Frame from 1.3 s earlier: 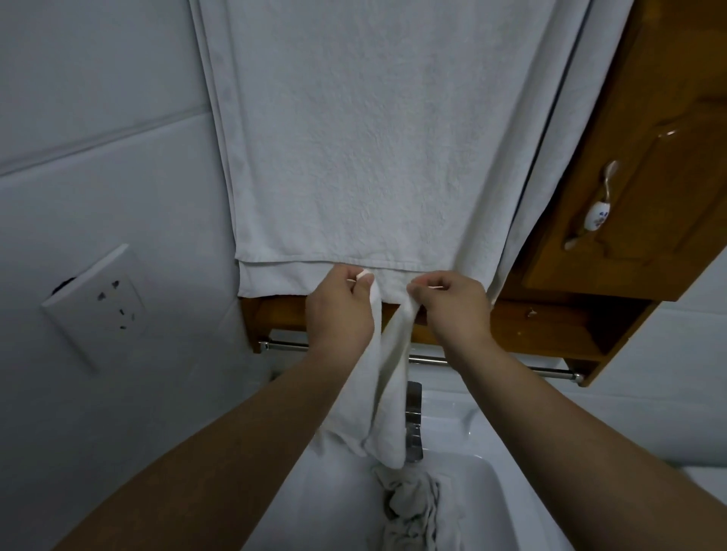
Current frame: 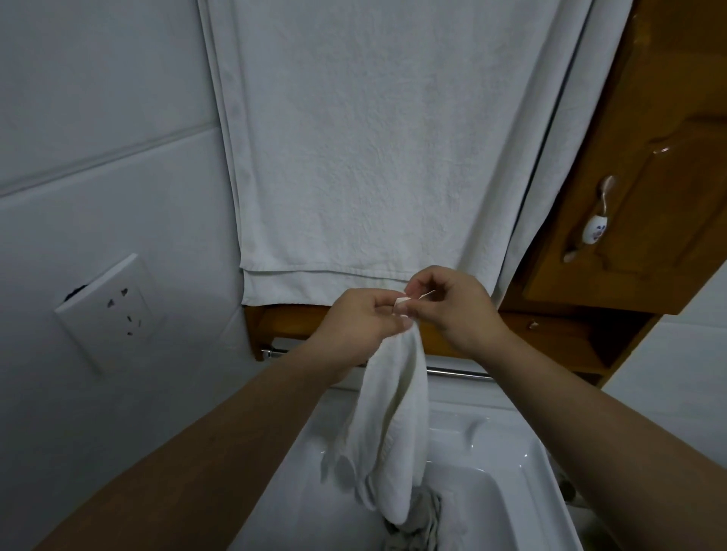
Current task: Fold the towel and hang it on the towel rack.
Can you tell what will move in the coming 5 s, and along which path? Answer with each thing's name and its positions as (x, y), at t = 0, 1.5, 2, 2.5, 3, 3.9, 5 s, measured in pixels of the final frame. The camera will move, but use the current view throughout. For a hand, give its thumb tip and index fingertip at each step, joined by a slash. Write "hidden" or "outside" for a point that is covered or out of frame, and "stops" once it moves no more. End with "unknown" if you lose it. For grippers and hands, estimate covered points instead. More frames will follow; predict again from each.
white hand towel: (389, 420) (400, 407) (409, 407) (377, 403) (367, 403) (416, 390) (433, 398)
left hand: (406, 318)/(418, 306) (421, 289)/(404, 317) (401, 305)/(418, 304) (389, 296)/(405, 293) (371, 298)/(385, 299) (378, 321)/(375, 316) (429, 369)/(419, 363)
right hand: (397, 305)/(405, 296) (402, 273)/(406, 291) (400, 282)/(394, 297) (395, 288)/(388, 289) (390, 299)/(380, 297) (411, 270)/(411, 285) (433, 284)/(430, 289)

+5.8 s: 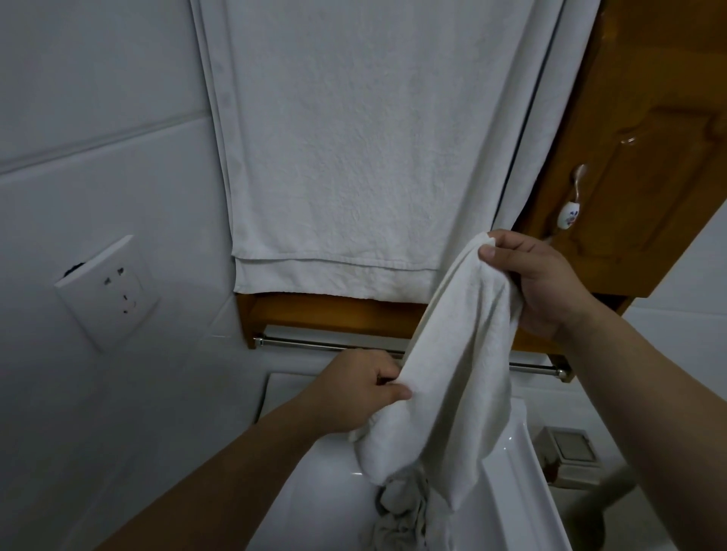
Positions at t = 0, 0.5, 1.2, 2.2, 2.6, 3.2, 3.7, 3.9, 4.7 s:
white hand towel: (454, 373) (444, 374) (435, 388) (401, 333) (426, 393) (384, 408) (393, 382) (398, 374) (415, 376)
left hand: (410, 388)/(405, 391) (403, 395)/(389, 402) (401, 411)/(395, 406) (344, 315)/(343, 299) (363, 313)/(363, 313) (381, 324)/(380, 320) (357, 316)/(354, 323) (350, 318)/(352, 320) (383, 342)/(391, 310)
right hand: (479, 253)/(471, 252) (466, 267)/(459, 269) (432, 278)/(434, 277) (511, 247)/(501, 250) (448, 277)/(443, 276) (372, 332)/(380, 337) (408, 302)/(399, 314) (421, 294)/(411, 306) (440, 290)/(430, 299)

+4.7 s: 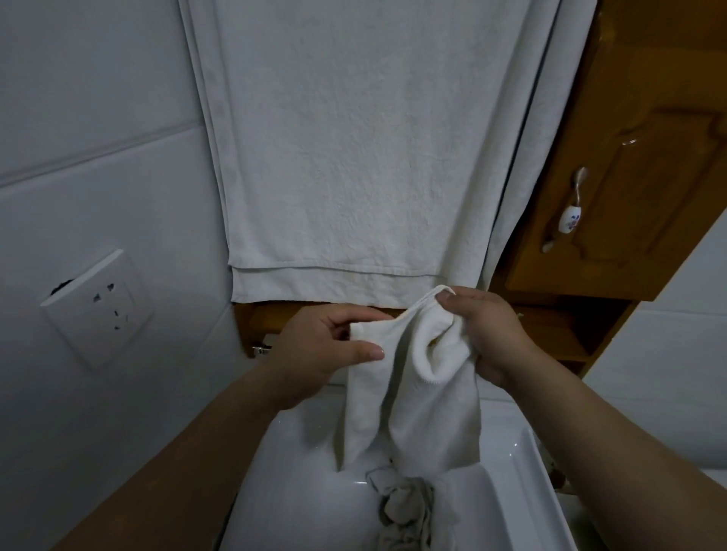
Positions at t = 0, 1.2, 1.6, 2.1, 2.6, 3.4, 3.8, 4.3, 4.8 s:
white hand towel: (415, 389) (407, 403) (400, 412) (405, 416) (402, 398) (382, 354) (401, 361) (398, 365) (401, 391)
left hand: (380, 354)/(388, 321) (413, 328)/(414, 325) (416, 339)/(414, 324) (448, 365)/(436, 330) (352, 285)/(364, 288) (261, 274)/(275, 282) (270, 266)/(285, 268) (310, 271)/(319, 278) (390, 277)/(405, 275)
right hand: (439, 298)/(429, 307) (418, 297)/(399, 299) (429, 301)/(415, 299) (431, 298)/(414, 303) (411, 292)/(397, 302) (515, 292)/(512, 288) (540, 275)/(533, 270) (506, 272)/(510, 268) (409, 280)/(417, 273)

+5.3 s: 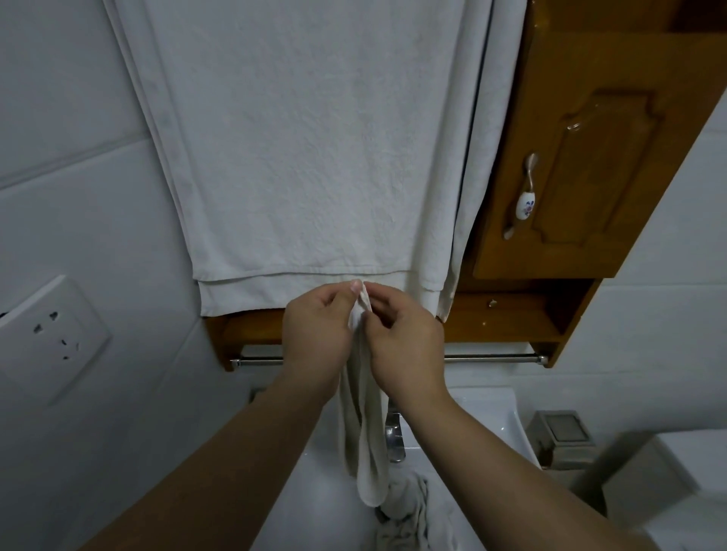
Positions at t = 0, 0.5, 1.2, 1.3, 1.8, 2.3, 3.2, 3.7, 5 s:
white hand towel: (363, 398) (350, 388) (334, 370) (332, 368) (379, 347) (387, 327) (410, 330) (395, 324) (473, 413)
left hand: (353, 281)/(367, 285) (344, 294)/(344, 277) (322, 278)/(339, 279) (315, 275)/(332, 277) (310, 285)/(317, 279) (321, 276)/(337, 258) (362, 238)/(350, 262) (387, 298)/(368, 309) (460, 377)/(457, 372)
right hand: (366, 307)/(362, 280) (377, 330)/(350, 286) (360, 330)/(359, 317) (365, 342)/(364, 330) (396, 259)/(401, 259) (409, 232)/(410, 232) (437, 220)/(435, 217) (445, 243)/(435, 245) (521, 370)/(518, 366)

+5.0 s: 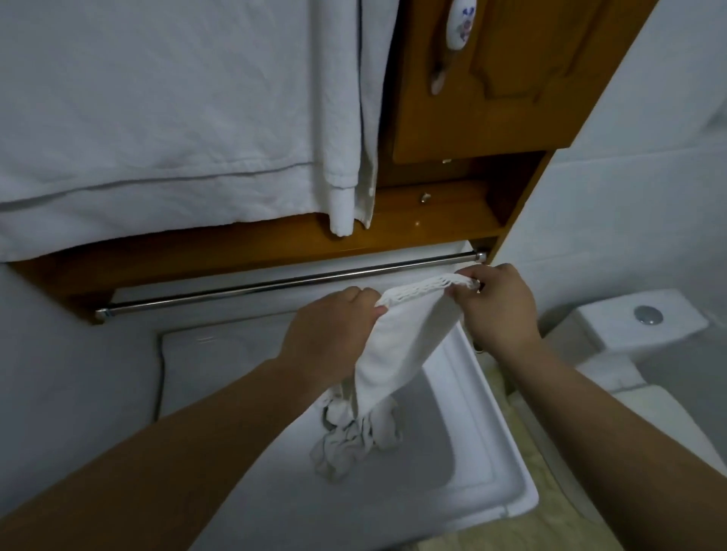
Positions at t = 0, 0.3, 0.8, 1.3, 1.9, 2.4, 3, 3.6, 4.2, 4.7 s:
white hand towel: (400, 335) (425, 321) (422, 281) (412, 297) (412, 304) (403, 306) (384, 309) (402, 305) (415, 301) (394, 288)
left hand: (382, 297)/(381, 289) (394, 278)/(393, 266) (389, 275)/(393, 265) (384, 256)/(359, 268) (363, 270)/(335, 280) stops
right hand: (455, 278)/(453, 273) (467, 257)/(466, 256) (454, 248)/(451, 242) (415, 279)/(416, 255) (408, 275)/(410, 258) (376, 287)/(366, 251) (369, 286)/(370, 256) (387, 250)/(398, 264) (377, 256)/(404, 273) (385, 259)/(402, 264)

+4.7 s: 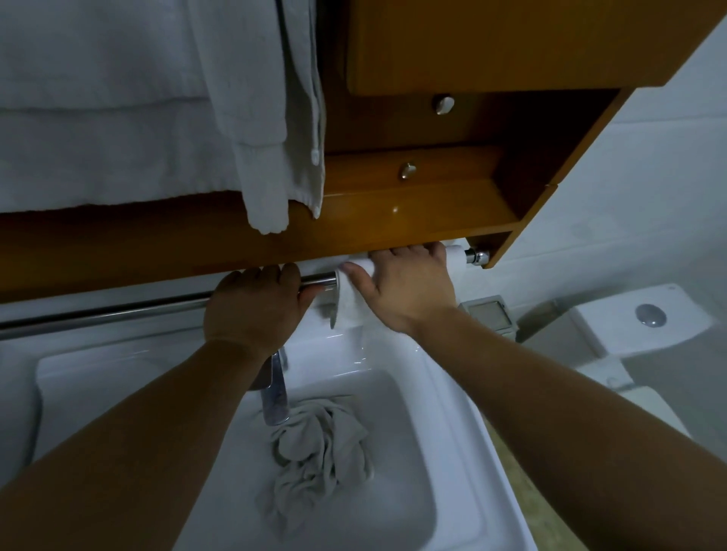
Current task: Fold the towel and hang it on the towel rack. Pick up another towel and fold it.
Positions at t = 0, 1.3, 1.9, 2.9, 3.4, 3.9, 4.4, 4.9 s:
white hand towel: (361, 304) (354, 323) (387, 319) stops
white hand towel: (316, 454) (316, 454) (316, 454) (298, 462) (253, 504) (127, 417) (111, 351) outside
left hand: (315, 281)/(276, 282) (182, 464)/(192, 410) (224, 484)/(209, 436) (247, 497)/(230, 444) (180, 492)/(183, 402) (27, 445)/(42, 352) outside unknown
right hand: (348, 263)/(375, 266) (332, 290)/(351, 257) (294, 438)/(302, 407) (307, 484)/(306, 476) (213, 471)/(194, 470) (79, 331)/outside outside unknown

